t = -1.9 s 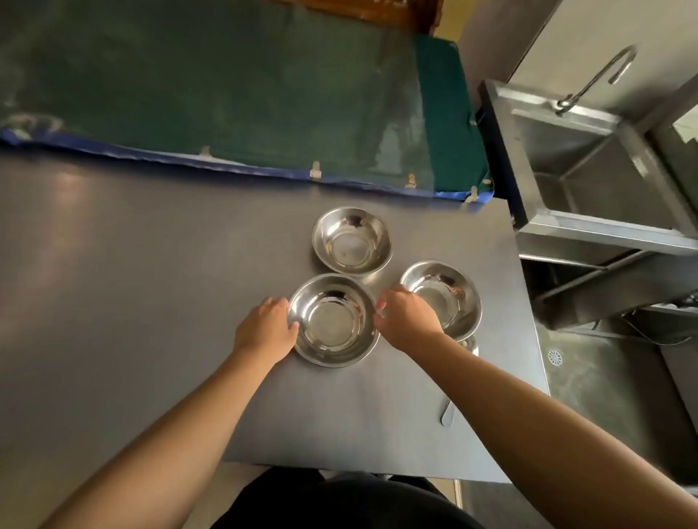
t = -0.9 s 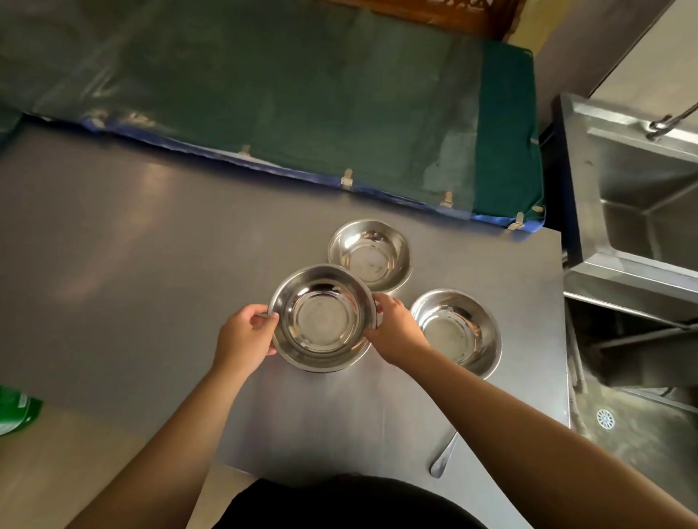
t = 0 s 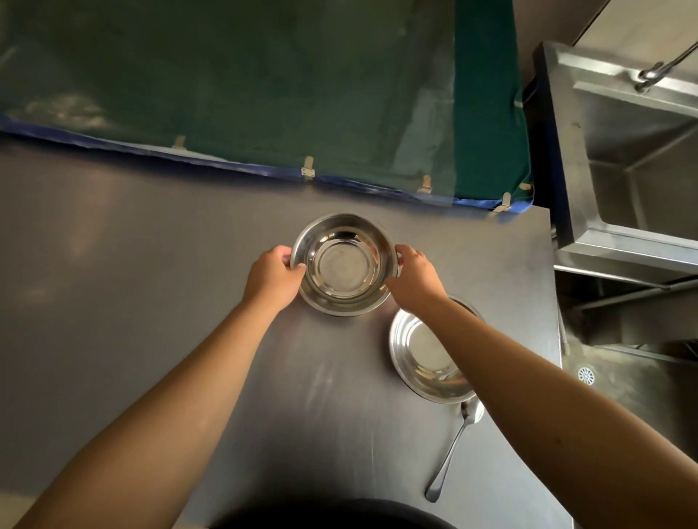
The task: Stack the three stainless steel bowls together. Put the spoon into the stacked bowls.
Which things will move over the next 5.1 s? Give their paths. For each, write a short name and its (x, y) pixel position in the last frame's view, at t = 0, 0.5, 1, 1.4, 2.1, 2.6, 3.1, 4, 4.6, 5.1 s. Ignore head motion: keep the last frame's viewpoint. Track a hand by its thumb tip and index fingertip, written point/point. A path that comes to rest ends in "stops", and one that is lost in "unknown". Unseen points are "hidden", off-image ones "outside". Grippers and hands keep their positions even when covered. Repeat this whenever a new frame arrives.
stainless steel bowl: (344, 264) (343, 261) (344, 260) (384, 280) (448, 347) (441, 347) (436, 349) (395, 378) (375, 382) (362, 389)
metal spoon: (456, 443) (456, 443) (456, 443) (456, 443) (456, 443) (456, 443) (456, 443) (447, 433) (424, 419) (381, 416)
left hand: (301, 266)/(298, 258) (298, 267)/(299, 248) (303, 258)/(305, 240) (338, 268)/(344, 254) (400, 335)/(406, 313) (391, 339)/(398, 311) (386, 351)/(396, 335) (342, 389)/(354, 374) (328, 395)/(322, 366) (316, 398)/(320, 364)
right hand: (391, 271)/(391, 253) (394, 274)/(391, 256) (388, 269)/(394, 249) (435, 293)/(443, 265) (494, 371)/(497, 346) (491, 373)/(490, 349) (483, 390)/(493, 383) (456, 451)/(454, 463) (424, 423)/(423, 431) (372, 419)/(376, 425)

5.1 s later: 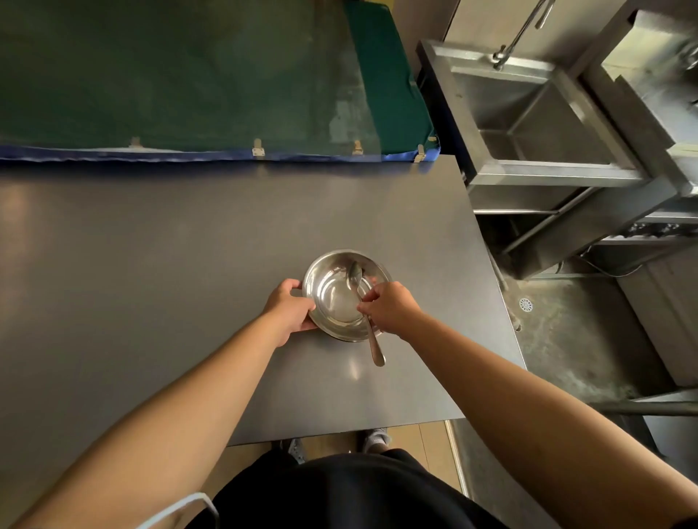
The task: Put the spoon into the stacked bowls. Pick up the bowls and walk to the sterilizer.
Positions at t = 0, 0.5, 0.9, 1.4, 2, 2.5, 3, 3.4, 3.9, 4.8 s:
stainless steel bowl: (346, 294) (349, 271) (415, 289) (613, 375) outside outside outside hidden hidden hidden
metal spoon: (365, 312) (363, 297) (438, 317) hidden hidden hidden hidden hidden hidden hidden
left hand: (310, 310)/(307, 285) (307, 285)/(302, 258) (367, 301)/(363, 272) (541, 372)/(537, 344) outside outside outside outside unknown
right hand: (359, 307)/(363, 310) (359, 289)/(359, 291) (435, 307)/(430, 303) (686, 397)/(684, 363) outside outside outside unknown

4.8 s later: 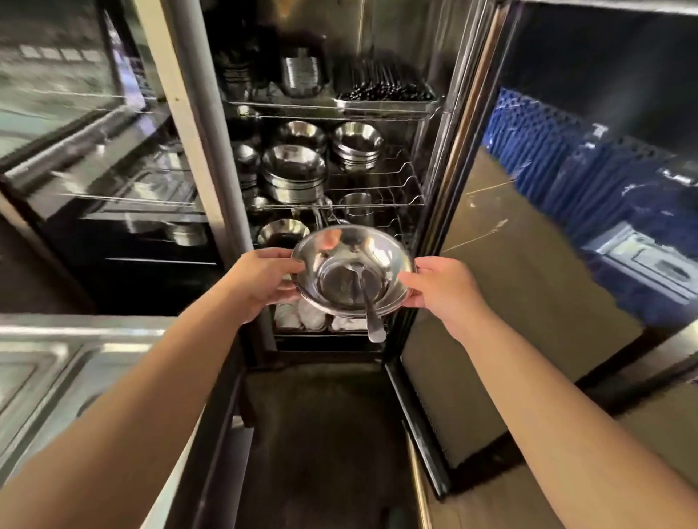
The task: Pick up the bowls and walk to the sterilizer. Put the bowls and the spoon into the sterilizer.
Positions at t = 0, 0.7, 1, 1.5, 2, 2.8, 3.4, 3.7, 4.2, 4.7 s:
stainless steel bowl: (352, 269) (378, 182) stops
metal spoon: (366, 299) (366, 299) (366, 299) (366, 299) (366, 299) (383, 159) (381, 159) (368, 191) (366, 224) (352, 230)
left hand: (303, 269)/(305, 260) (352, 183)/(345, 181) (355, 171)/(351, 174) (362, 176)/(354, 182) (361, 180)/(352, 182) (342, 219)/(333, 198) (331, 230)/(332, 199) (325, 231)/(330, 202) stops
right hand: (400, 276)/(399, 269) (408, 187)/(407, 179) (402, 180)/(402, 183) (397, 178)/(409, 180) (399, 178)/(412, 177) (379, 186)/(387, 190) (382, 185)/(388, 191) (370, 199)/(371, 203) (372, 237)/(374, 239) (355, 241)/(354, 242)

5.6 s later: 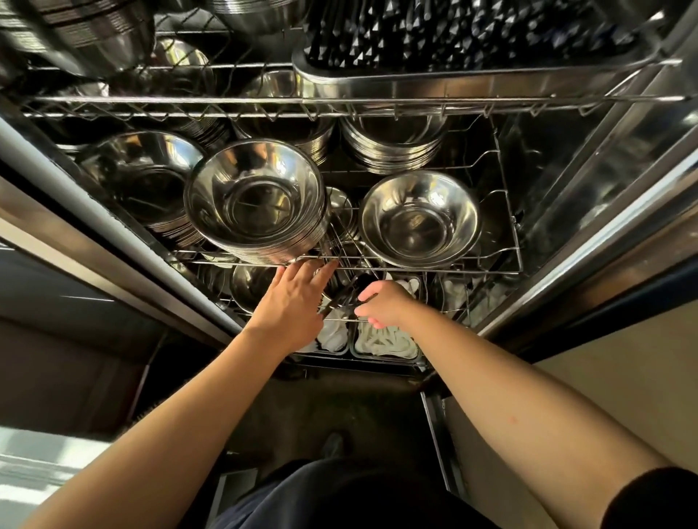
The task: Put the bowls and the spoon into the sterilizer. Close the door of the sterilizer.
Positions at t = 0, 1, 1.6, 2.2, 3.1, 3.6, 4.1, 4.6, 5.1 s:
stainless steel bowl: (419, 219) (415, 219) (411, 219) (390, 221) stops
glass sterilizer door: (616, 376) (616, 376) (616, 376) (616, 376) (616, 376) (616, 376) (616, 376) outside outside
left hand: (322, 310)/(331, 251) (407, 260)/(384, 197) (416, 272)/(383, 199) (392, 270)/(367, 205) (370, 296)/(361, 231) outside unknown
right hand: (358, 312)/(360, 301) (415, 272)/(445, 203) (404, 278)/(460, 200) (381, 279)/(435, 199) (412, 319)/(433, 255) outside unknown

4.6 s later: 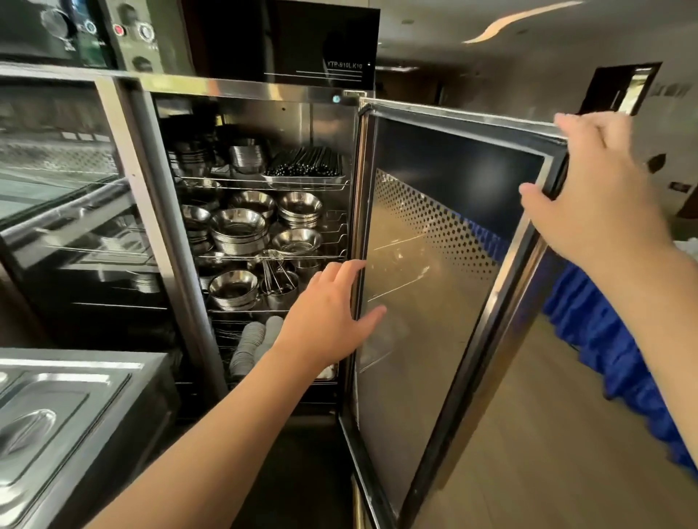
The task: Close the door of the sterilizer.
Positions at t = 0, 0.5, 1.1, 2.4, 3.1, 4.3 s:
glass sterilizer door: (442, 294) (397, 299) (326, 282) (290, 239) (285, 223) (309, 224)
left hand: (385, 306)/(365, 257) (463, 285)/(415, 232) (343, 250)/(285, 186) (128, 173)/(88, 140) (137, 158)/(117, 155) (139, 206)/(119, 178)
right hand: (526, 185)/(562, 122) (463, 193)/(478, 112) (380, 293)/(371, 238) (137, 259)/(148, 255) (139, 220)/(146, 221) (155, 215)/(168, 212)

